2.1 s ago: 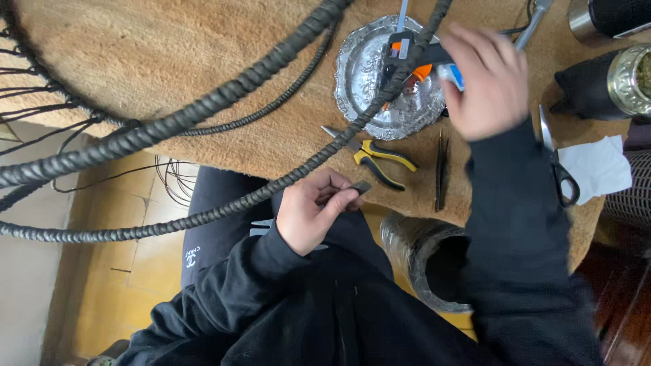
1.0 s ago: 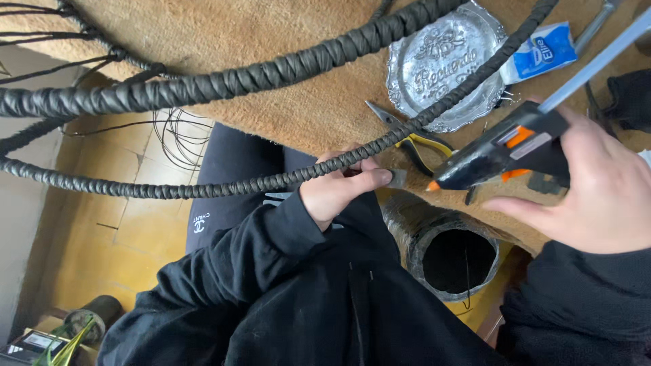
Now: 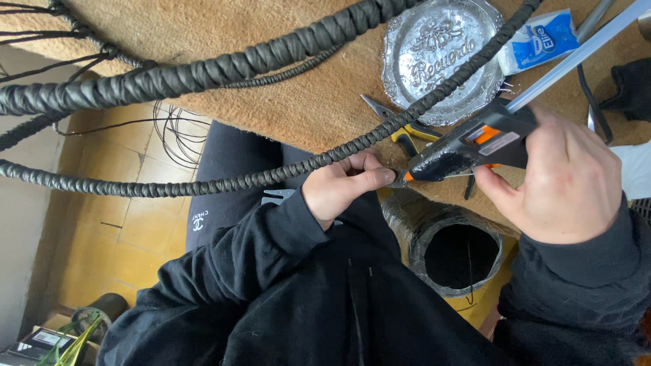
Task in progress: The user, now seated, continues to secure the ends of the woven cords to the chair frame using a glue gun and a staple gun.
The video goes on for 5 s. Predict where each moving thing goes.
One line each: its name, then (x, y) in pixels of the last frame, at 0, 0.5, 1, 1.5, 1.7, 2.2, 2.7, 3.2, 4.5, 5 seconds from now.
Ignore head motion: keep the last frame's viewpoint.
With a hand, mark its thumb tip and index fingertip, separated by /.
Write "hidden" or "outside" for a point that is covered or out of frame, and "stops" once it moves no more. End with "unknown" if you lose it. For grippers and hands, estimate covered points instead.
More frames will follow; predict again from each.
black and orange glue gun: (476, 144) (484, 118) (444, 74) (444, 74) (444, 74) (444, 74) (444, 74) hidden hidden hidden
small dark gray strip: (399, 178) (402, 180) (307, 200) (142, 231) (95, 233) (81, 217) (103, 238) (106, 245) (118, 244) (116, 253)
long thin dark cord: (179, 134) (179, 134) (179, 134) (179, 134) (179, 134) (252, 177) (266, 195) (284, 191) (281, 190) (274, 200)
left hand: (391, 179)/(378, 189) (393, 182)/(389, 184) (298, 204)/(303, 212) (136, 239)/(144, 247) (90, 240)/(99, 250) (77, 225)/(85, 232) (111, 249)/(100, 232) (108, 250)/(103, 242) (121, 251)/(114, 243) (106, 267)/(117, 256)
right hand: (486, 162)/(531, 131) (478, 142)/(526, 117) (403, 159)/(392, 133) (116, 178)/(82, 125) (89, 190)/(61, 149) (162, 251)/(156, 256) (188, 267)/(184, 279) (196, 257)/(197, 268) (193, 260)/(197, 267) (180, 268)/(185, 281)

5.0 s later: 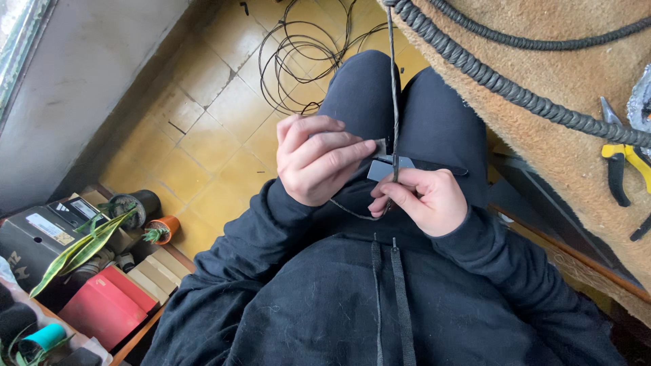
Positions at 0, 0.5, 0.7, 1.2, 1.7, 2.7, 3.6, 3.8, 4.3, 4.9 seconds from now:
small dark gray strip: (378, 146) (387, 156) (390, 158) (391, 157) hidden hidden (380, 162) (378, 161) (385, 162) (384, 167)
long thin dark cord: (396, 163) (393, 167) (392, 169) (392, 170) (392, 139) (391, 139) (392, 167) (391, 166) (391, 166) (381, 156)
left hand: (366, 156)/(372, 150) (367, 170)/(382, 160) (364, 176)/(391, 165) (372, 165)/(393, 168) (383, 188)/(409, 165) (383, 199)/(405, 168) (352, 171)/(375, 96) (313, 124)/(310, 124) (386, 161)/(379, 151) (390, 176)/(382, 156)

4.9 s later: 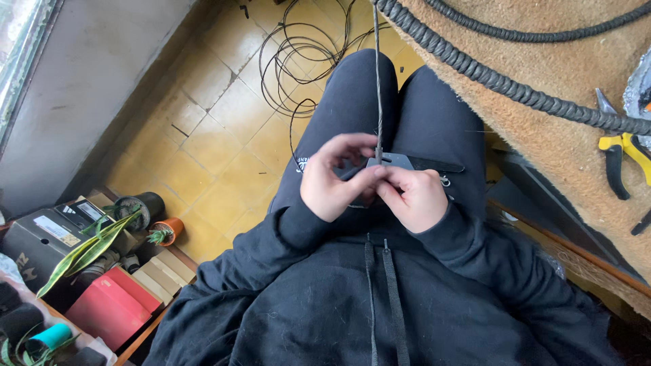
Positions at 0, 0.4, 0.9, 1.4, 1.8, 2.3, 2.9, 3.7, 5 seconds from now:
small dark gray strip: (377, 161) (385, 157) (388, 156) (393, 155) (401, 153) (411, 144) (438, 131) (439, 116) (430, 125)
long thin dark cord: (378, 153) (382, 147) (385, 148) (387, 144) (394, 144) (401, 136) (426, 126) (429, 110) (420, 121)
left hand: (383, 169)/(375, 150) (379, 157)/(377, 148) (378, 161)/(377, 152) (384, 163)/(387, 154) (391, 162)/(390, 150) (406, 161)/(400, 139) (430, 150)/(425, 123) (427, 135)/(424, 110) (415, 147)/(417, 117)
right hand: (375, 180)/(376, 196) (368, 180)/(380, 198) (367, 177)/(383, 196) (369, 177)/(384, 197) (379, 174)/(388, 195) (380, 173)/(385, 192) (400, 182)/(402, 190) (420, 155)/(431, 175) (430, 118)/(450, 94)

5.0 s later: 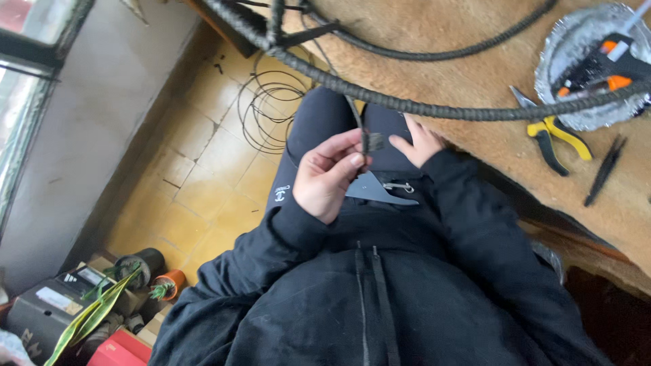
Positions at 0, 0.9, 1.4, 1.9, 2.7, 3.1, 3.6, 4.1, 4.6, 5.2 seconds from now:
long thin dark cord: (364, 140) (359, 142) (373, 149) (379, 150) (367, 140) (369, 139) (372, 138) (376, 140) (379, 141) (368, 134)
black-handled scissors: hidden hidden hidden hidden outside outside (455, 214) (401, 190) (394, 179) (502, 118)
left hand: (364, 163)/(362, 138) (357, 167)/(358, 139) (370, 169)/(372, 147) (379, 171)/(378, 149) (361, 158)/(366, 141) (358, 159)/(350, 140) (373, 167)/(374, 139) (379, 161)/(376, 141) (383, 160)/(380, 141) (366, 155)/(367, 141)
right hand: (388, 136)/(402, 112) (399, 110)/(407, 108) (389, 140)/(381, 138) (377, 125)/(391, 144) outside/(637, 210) outside (475, 253)/(458, 211) (383, 229)/(390, 194) (379, 214)/(385, 201) (509, 153)/(521, 127)

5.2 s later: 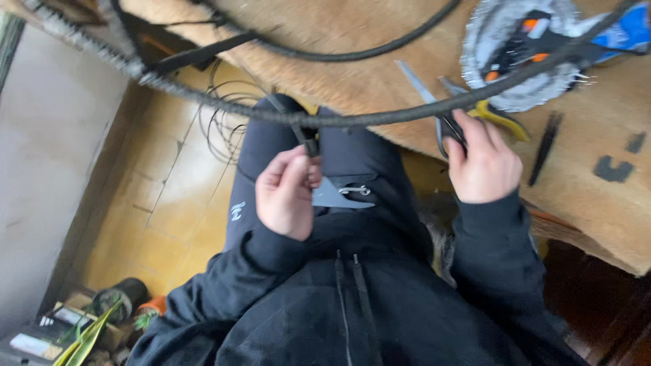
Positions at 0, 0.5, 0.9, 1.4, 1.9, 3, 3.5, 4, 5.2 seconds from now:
black and orange glue gun: (527, 46) (525, 42) (531, 56) (404, 150) (386, 132) (381, 121) (514, 62) (519, 58) (519, 58)
small dark gray strip: (311, 148) (319, 143) (324, 142) (317, 154) (324, 156) (326, 157) (322, 153) (324, 152) hidden
long thin dark cord: (305, 142) (296, 148) (308, 143) (316, 146) (327, 147) (326, 150) (310, 148) (322, 148) (334, 167)
left hand: (306, 164)/(306, 150) (320, 161)/(314, 150) (325, 159)/(318, 144) (320, 176)/(316, 151) (327, 175)/(323, 155) (326, 175)/(324, 155) (323, 175)/(322, 155) (328, 175)/(325, 155) (325, 169)/(332, 162)
right hand: (452, 142)/(457, 117) (551, 64)/(562, 25) (544, 91)/(572, 76) (392, 184)/(427, 149) (381, 156)/(412, 133) (378, 147)/(413, 123) (518, 99)/(551, 81) (469, 111)/(471, 82) (327, 202)/(334, 208)

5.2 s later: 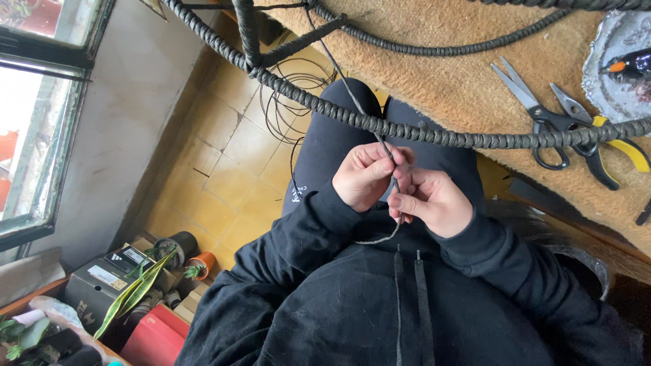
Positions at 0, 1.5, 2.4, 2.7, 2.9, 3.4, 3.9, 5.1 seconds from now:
long thin dark cord: (391, 161) (384, 166) (333, 156) (290, 96) stops
gray staple gun: hidden hidden (391, 190) (388, 189) (408, 192) (605, 225) outside outside
left hand: (393, 168)/(401, 163) (389, 196)/(383, 204) (340, 205)/(330, 206) (348, 172)/(344, 131) (374, 164)/(379, 145) (473, 198)/(479, 191) outside outside
right hand: (390, 203)/(396, 210) (383, 214)/(398, 214) (401, 212)/(396, 172) (405, 217)/(394, 175) (417, 225)/(417, 179) (564, 253)/(638, 207) outside outside/(628, 223)

